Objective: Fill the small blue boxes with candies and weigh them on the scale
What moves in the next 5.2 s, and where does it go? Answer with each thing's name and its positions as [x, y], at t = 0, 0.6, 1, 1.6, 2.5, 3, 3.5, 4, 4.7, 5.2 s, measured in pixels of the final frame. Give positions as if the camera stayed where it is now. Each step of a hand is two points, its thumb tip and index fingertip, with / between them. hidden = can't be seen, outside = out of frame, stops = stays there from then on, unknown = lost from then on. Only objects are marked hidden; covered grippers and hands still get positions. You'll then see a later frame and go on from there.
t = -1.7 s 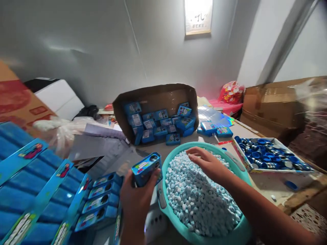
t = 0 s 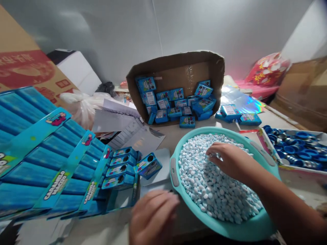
small blue candy box: [149, 166] [148, 166] [168, 160] [205, 149] [211, 151] [209, 151] [208, 152] [202, 148] [210, 157] [211, 156]
handful of white and blue candies: hidden hidden [217, 160] [232, 128] [227, 136] [227, 140] [225, 142] hidden hidden hidden
left hand: [165, 201]/[170, 191] [150, 165]/[129, 154] unknown
right hand: [211, 155]/[206, 157] [216, 177]/[206, 154] [215, 166]/[210, 162] [231, 116]/[227, 122] [227, 128]/[225, 131] [228, 131]/[228, 130] [234, 119]/[231, 130] [224, 135]/[220, 124] [217, 150]/[205, 130] [219, 149]/[229, 146]

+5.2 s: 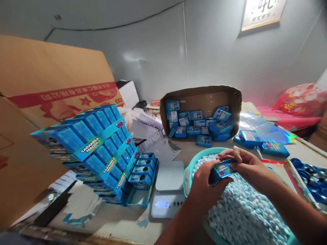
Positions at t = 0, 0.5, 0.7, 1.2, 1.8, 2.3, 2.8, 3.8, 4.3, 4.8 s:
small blue candy box: [222, 171] [184, 159] [163, 165] [164, 172] [164, 172] [164, 172] [164, 171] [183, 162] [165, 168] [167, 168]
left hand: [231, 181]/[220, 161] [187, 164]/[176, 154] [164, 163]/[156, 160] [159, 200]/[157, 198] [222, 227]/[227, 216] [221, 218]/[224, 208] [168, 170]/[153, 156] [192, 163]/[182, 151] [166, 168]/[151, 155] [127, 173]/[121, 169]
right hand: [229, 164]/[239, 164] [222, 159]/[222, 162] [219, 183]/[215, 175] [224, 175]/[224, 176] [222, 170]/[222, 170] [224, 175]/[223, 173] [218, 160]/[217, 163] [224, 150]/[215, 160] [219, 181]/[212, 176] [222, 179]/[219, 179]

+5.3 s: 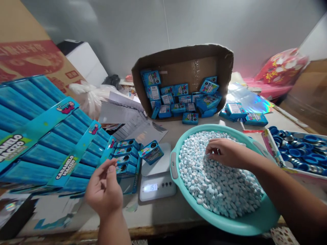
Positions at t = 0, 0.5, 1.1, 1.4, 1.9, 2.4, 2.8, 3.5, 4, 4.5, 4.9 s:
left hand: [113, 165]/[109, 160] [145, 155]/[144, 149] [196, 177]/[204, 176] [199, 175]/[206, 176] [152, 141]/[152, 139] [154, 145]/[156, 142] [154, 147]/[159, 144] [224, 195]/[225, 196] [223, 189]/[226, 185] [203, 175]/[205, 168] [168, 146]/[163, 135]

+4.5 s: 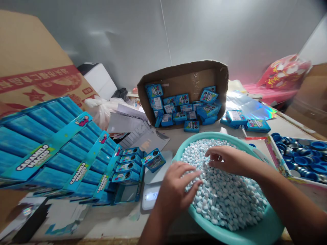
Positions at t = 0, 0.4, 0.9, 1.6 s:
small blue candy box: [154, 161] [154, 161] [147, 167] [126, 185]
left hand: [201, 183]/[203, 176] [169, 153]/[164, 144] [145, 156]/[145, 154] [139, 180]/[137, 175]

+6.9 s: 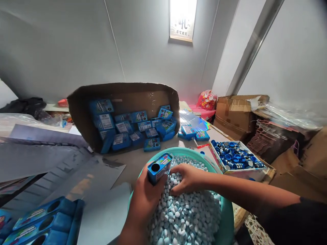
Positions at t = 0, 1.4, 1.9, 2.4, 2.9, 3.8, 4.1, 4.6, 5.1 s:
small blue candy box: [159, 168] [159, 175] [167, 171] [169, 175] stops
handful of white and blue candies: [175, 180] [163, 160] [168, 155] [169, 156] [169, 154] [166, 164] [166, 159] [166, 161] [165, 162]
left hand: [165, 173]/[159, 164] [165, 179]/[164, 167] [168, 178]/[167, 163] [172, 180]/[171, 168] [173, 181]/[172, 166] [172, 179]/[172, 170] stops
right hand: [172, 196]/[167, 182] [159, 176]/[157, 168] [157, 139]/[161, 142] [164, 139]/[168, 143] [164, 143]/[169, 145] [165, 150]/[169, 153] [165, 147]/[168, 155] [166, 146]/[161, 160] [166, 148]/[159, 158]

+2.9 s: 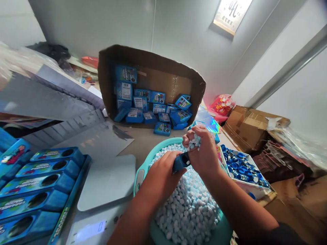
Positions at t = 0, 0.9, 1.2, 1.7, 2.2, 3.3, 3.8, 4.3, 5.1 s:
handful of white and blue candies: [194, 142] [190, 150] [191, 145] [192, 147] [191, 148] hidden hidden hidden hidden
left hand: [183, 169]/[184, 155] [183, 167]/[184, 159] [183, 167]/[184, 159] [182, 166]/[185, 159] [182, 166]/[185, 158] [184, 166]/[183, 155] [183, 166]/[182, 155] [184, 165]/[177, 155] [183, 165]/[176, 155]
right hand: [193, 129]/[196, 133] [192, 136]/[195, 140] [194, 134]/[194, 142] [196, 132]/[188, 144] [196, 134]/[185, 142] [191, 142]/[182, 137] [192, 156]/[185, 157] [197, 167]/[194, 158] [199, 160]/[200, 168]

